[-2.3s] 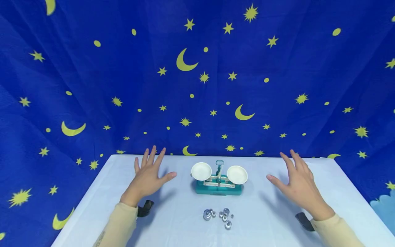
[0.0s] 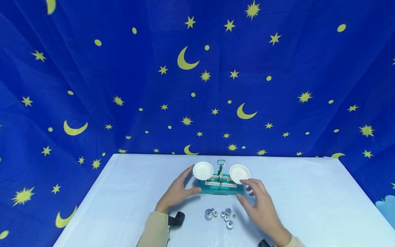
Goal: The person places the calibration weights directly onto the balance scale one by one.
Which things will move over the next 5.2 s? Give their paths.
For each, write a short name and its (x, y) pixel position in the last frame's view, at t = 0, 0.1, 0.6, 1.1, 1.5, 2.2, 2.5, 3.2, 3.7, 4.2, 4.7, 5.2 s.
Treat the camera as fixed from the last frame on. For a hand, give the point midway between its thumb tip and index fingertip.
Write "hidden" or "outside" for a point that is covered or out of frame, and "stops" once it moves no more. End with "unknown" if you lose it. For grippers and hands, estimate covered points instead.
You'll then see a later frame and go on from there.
right hand: (238, 188) (237, 189) (232, 194) (226, 203) (223, 209) (225, 212) (226, 212) (226, 212) (227, 211) (227, 209) stops

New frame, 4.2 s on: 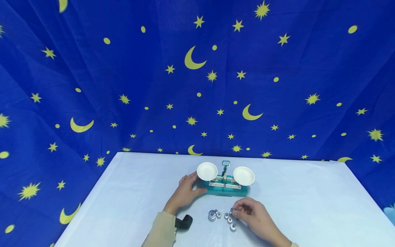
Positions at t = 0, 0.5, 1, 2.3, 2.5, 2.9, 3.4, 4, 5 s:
medium silver calibration weight: (233, 211) (233, 209) (234, 208) (239, 201) (239, 201) (240, 198) (242, 193) (243, 185) (244, 175)
right hand: (231, 211) (231, 210) (233, 208) (238, 201) (238, 201) (239, 197) (240, 192) (242, 185) (244, 175)

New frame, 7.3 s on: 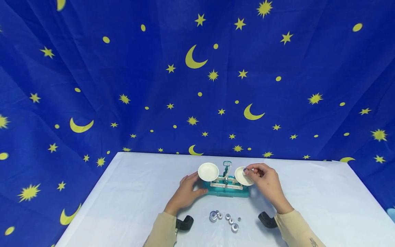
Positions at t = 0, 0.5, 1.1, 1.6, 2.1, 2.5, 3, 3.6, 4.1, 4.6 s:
right hand: (245, 170) (247, 170) (246, 175) (245, 186) (244, 198) (243, 204) (239, 209) (236, 215) (236, 218) (237, 219)

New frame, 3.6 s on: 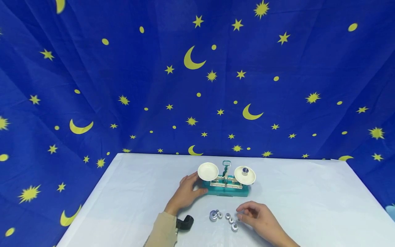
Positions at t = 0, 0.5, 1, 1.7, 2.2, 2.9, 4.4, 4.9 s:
tiny silver calibration weight: (239, 219) (239, 218) (240, 217) (239, 217) (239, 217) (239, 215) (244, 209) (244, 205)
right hand: (235, 214) (236, 217) (237, 219) (238, 219) (238, 218) (237, 216) (243, 208) (244, 205)

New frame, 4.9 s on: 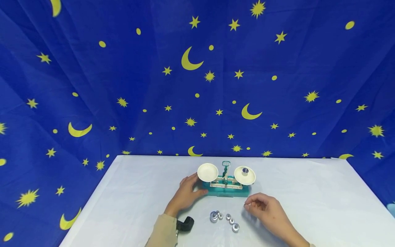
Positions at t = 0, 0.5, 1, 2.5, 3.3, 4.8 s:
tiny silver calibration weight: (244, 206) (245, 200) (245, 193) (249, 179) (249, 174) (249, 173)
right hand: (244, 206) (244, 200) (244, 194) (249, 179) (250, 175) (249, 174)

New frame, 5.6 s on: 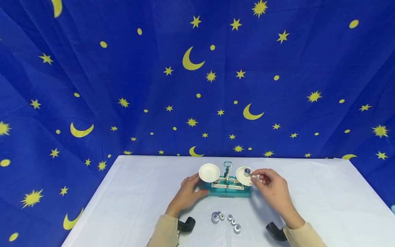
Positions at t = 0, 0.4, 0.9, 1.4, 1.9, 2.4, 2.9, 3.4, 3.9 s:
right hand: (252, 177) (249, 182) (242, 188) (237, 194) (232, 199) (230, 202) (227, 206) (227, 210) (228, 213)

